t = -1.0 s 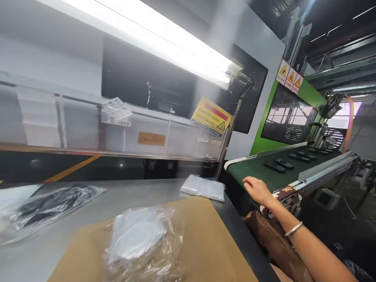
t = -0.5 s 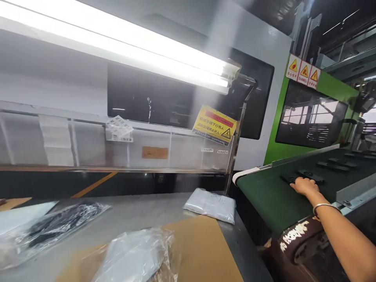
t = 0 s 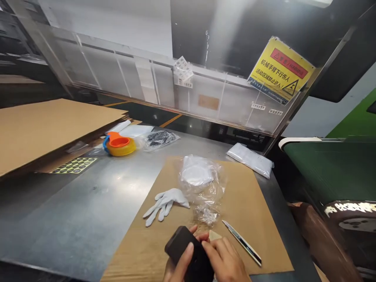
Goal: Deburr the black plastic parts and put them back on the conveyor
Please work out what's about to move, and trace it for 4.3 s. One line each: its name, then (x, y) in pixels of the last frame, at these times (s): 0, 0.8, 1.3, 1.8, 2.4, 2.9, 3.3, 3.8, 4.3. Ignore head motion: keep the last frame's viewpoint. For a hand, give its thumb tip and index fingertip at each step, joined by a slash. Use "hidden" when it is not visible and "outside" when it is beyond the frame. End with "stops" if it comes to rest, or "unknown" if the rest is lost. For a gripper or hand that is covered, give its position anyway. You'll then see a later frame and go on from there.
black plastic part: (189, 255) outside outside outside outside outside outside outside outside
beige sanding block: (214, 236) outside outside outside outside outside outside (209, 241) (214, 243)
left hand: (186, 246)/(193, 228) outside outside/(160, 270) outside/(176, 264) outside (165, 274)/(182, 262) (148, 268)/(165, 271) (152, 271)/(169, 263) outside/(166, 278)
right hand: (203, 272)/(203, 243) outside outside unknown

